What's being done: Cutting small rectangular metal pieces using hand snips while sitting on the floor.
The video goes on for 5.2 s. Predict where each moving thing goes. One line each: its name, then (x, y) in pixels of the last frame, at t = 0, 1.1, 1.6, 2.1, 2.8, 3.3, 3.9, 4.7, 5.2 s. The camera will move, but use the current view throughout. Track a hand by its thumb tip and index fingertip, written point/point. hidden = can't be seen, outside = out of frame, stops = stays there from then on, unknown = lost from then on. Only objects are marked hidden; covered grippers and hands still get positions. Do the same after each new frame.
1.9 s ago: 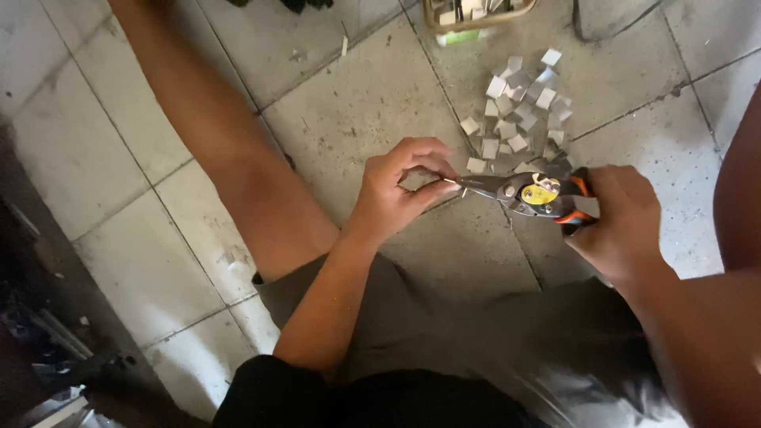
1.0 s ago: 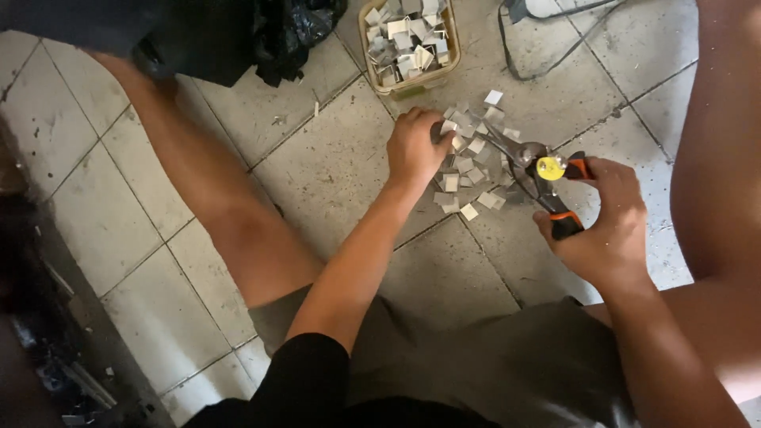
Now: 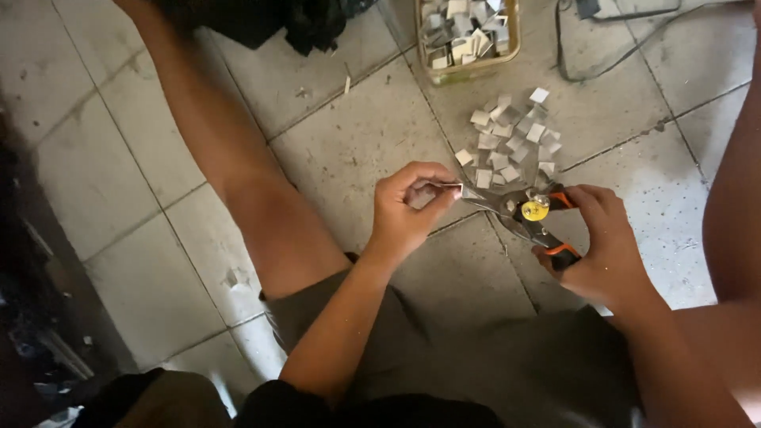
hand snips with orange and black handles: (530, 214) (516, 223) (513, 221) (575, 184) (551, 197) (544, 198) (523, 204) (507, 222) (518, 234)
small rectangular metal piece: (453, 188) (443, 213) (441, 211) hidden hidden hidden hidden hidden hidden
small rectangular metal piece: hidden hidden hidden hidden hidden (447, 158) (444, 200) (432, 215) (437, 234)
left hand: (456, 195)/(452, 178) (438, 221)/(436, 187) (438, 219)/(436, 184) (448, 114)/(446, 107) (443, 175)/(436, 170) (447, 166)/(442, 157) (447, 209)/(441, 219) (428, 223)/(425, 224) (432, 242)/(421, 240)
right hand: (542, 254)/(563, 191) (540, 244)/(547, 203) (531, 244)/(545, 187) (569, 219)/(595, 188) (548, 240)/(573, 195) (544, 244)/(570, 194) (535, 251)/(549, 197) (542, 259)/(532, 202) (568, 251)/(552, 215)

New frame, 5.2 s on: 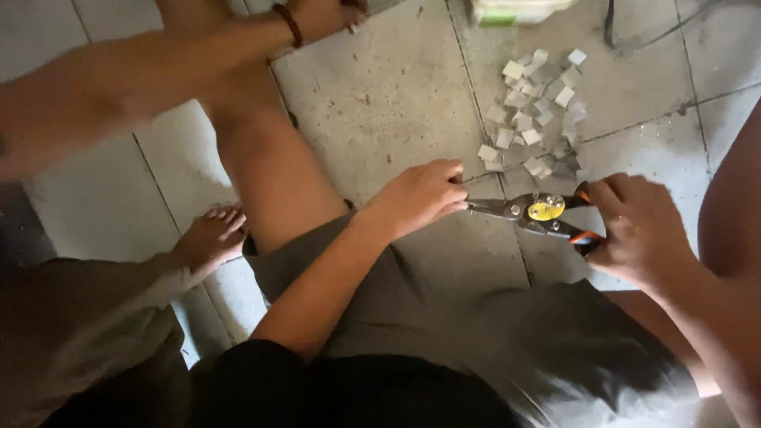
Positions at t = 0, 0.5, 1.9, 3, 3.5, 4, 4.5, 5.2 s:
hand snips with orange and black handles: (543, 210) (588, 181) (573, 179) (559, 194) (625, 152) (626, 153) (594, 159) (576, 166)
small rectangular metal piece: (465, 200) (469, 167) (499, 151) (489, 173) hidden hidden hidden hidden
small rectangular metal piece: hidden hidden hidden hidden hidden hidden (499, 130) (458, 136)
left hand: (458, 208)/(447, 203) (469, 174)/(459, 176) (491, 164)/(496, 154) (490, 181)/(485, 156) outside (513, 87)/(518, 72) (473, 132)/(486, 107) (460, 139)/(464, 130)
right hand: (592, 234)/(586, 195) (605, 220)/(621, 184) (577, 227)/(603, 164) (595, 212)/(605, 186) (638, 198)/(670, 155) (636, 200)/(678, 151) (614, 210)/(636, 163) (595, 220)/(612, 170)

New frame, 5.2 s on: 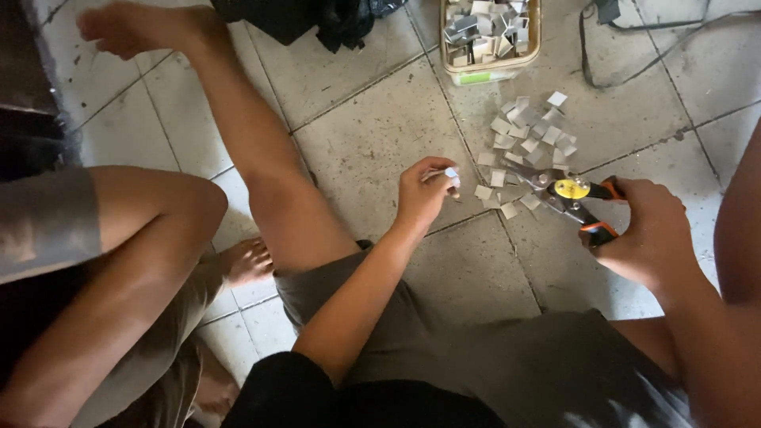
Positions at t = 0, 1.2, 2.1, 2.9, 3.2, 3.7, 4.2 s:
hand snips with orange and black handles: (566, 193) (564, 204) (596, 180) (582, 184) (578, 186) (571, 190) (541, 211)
small rectangular metal piece: hidden hidden hidden (410, 113) (410, 113) (440, 174) (471, 202)
left hand: (453, 176)/(456, 168) (454, 170)/(450, 154) (488, 130)/(493, 125) (411, 182)/(400, 164) (399, 141)/(385, 121) (438, 172)/(446, 158) (472, 210)/(464, 160)
right hand: (593, 242)/(601, 193) (579, 237)/(590, 201) (612, 228)/(634, 187) (599, 231)/(619, 179) (597, 240)/(617, 186) (594, 234)/(610, 185) (573, 256)/(578, 188)

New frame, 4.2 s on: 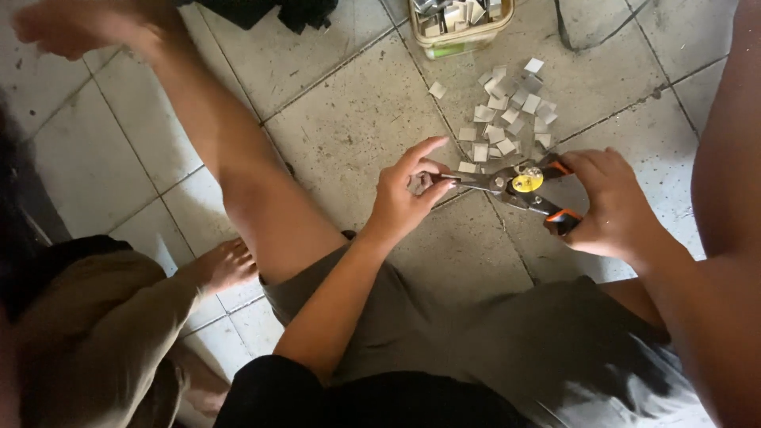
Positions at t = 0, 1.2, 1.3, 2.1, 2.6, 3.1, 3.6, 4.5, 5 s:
hand snips with orange and black handles: (523, 185) (554, 163) (553, 162) (572, 146) (538, 171) (520, 188) (511, 187) (545, 169) (534, 169)
small rectangular metal piece: (438, 89) hidden hidden hidden (444, 163) (430, 177) (425, 180) (432, 172) hidden
left hand: (453, 188)/(443, 136) (451, 36)/(451, 16) (462, 36)/(456, 18) (429, 112)/(431, 76) (444, 167)/(447, 159) (440, 183)/(432, 168) (435, 185)/(427, 169) (437, 171)/(440, 161) (409, 59)/(402, 44)
right hand: (557, 228)/(559, 160) (582, 207)/(594, 157) (580, 207)/(594, 158) (589, 193)/(621, 140) (565, 211)/(575, 151) (555, 209)/(546, 173) (527, 206)/(529, 156) (557, 207)/(568, 172) (545, 208)/(564, 161)

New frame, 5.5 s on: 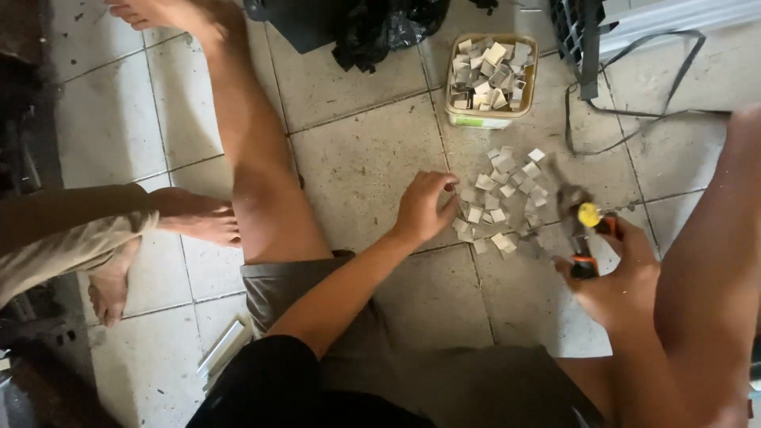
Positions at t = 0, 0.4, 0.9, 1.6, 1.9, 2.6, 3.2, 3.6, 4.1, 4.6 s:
hand snips with orange and black handles: (581, 218) (577, 213) (522, 244) (564, 218) (573, 211) (580, 202) (559, 208) (537, 220) (530, 223) (526, 224)
small rectangular metal piece: hidden hidden (456, 211) (467, 170) hidden hidden hidden hidden hidden hidden
small rectangular metal piece: hidden hidden hidden hidden hidden (486, 174) (465, 190) (462, 205) (455, 196) (462, 202)
left hand: (455, 199)/(458, 181) (452, 204)/(452, 199) (457, 218)/(457, 208) (472, 172)/(471, 172) (485, 88)/(493, 64) (486, 181)/(490, 169) (463, 192)/(469, 181) (458, 208)/(459, 196) (452, 202)/(455, 189) (464, 209)/(463, 201)
right hand: (564, 263)/(608, 219) (560, 258)/(603, 215) (537, 294)/(545, 231) (583, 250)/(597, 216) (587, 255)/(609, 214) (589, 242)/(629, 198) (575, 251)/(599, 204) (554, 260)/(572, 208) (547, 263)/(558, 212) (541, 262)/(559, 210)

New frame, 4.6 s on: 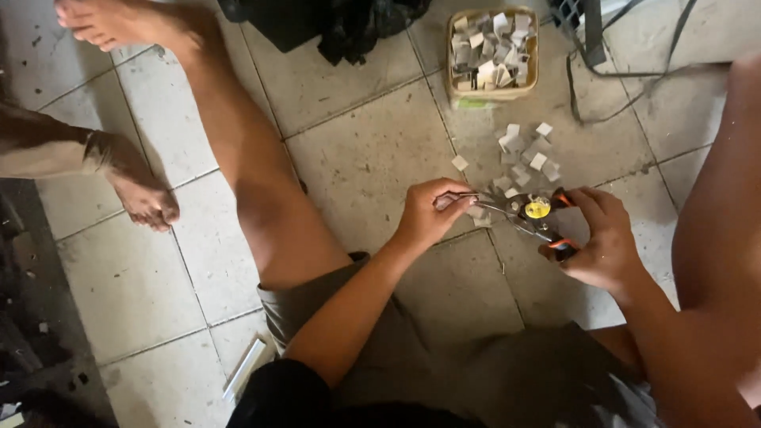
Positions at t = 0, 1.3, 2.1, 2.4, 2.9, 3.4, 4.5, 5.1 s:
hand snips with orange and black handles: (533, 212) (526, 221) (522, 215) (520, 213) (589, 178) (581, 176) (543, 211) (541, 221)
small rectangular metal piece: (459, 162) (459, 162) (459, 162) (459, 162) (459, 162) (459, 167) (484, 189) (496, 198)
left hand: (470, 202)/(469, 194) (464, 215)/(459, 206) (462, 213)/(457, 208) (465, 209)/(460, 199) (494, 74)/(491, 46) (457, 177)/(458, 160) (485, 194)/(487, 180) (487, 199)/(489, 187)
right hand: (551, 249)/(567, 195) (565, 234)/(565, 211) (550, 253)/(554, 195) (545, 251)/(553, 193) (580, 228)/(614, 182) (582, 228)/(614, 174) (563, 256)/(577, 193) (563, 244)/(573, 205)

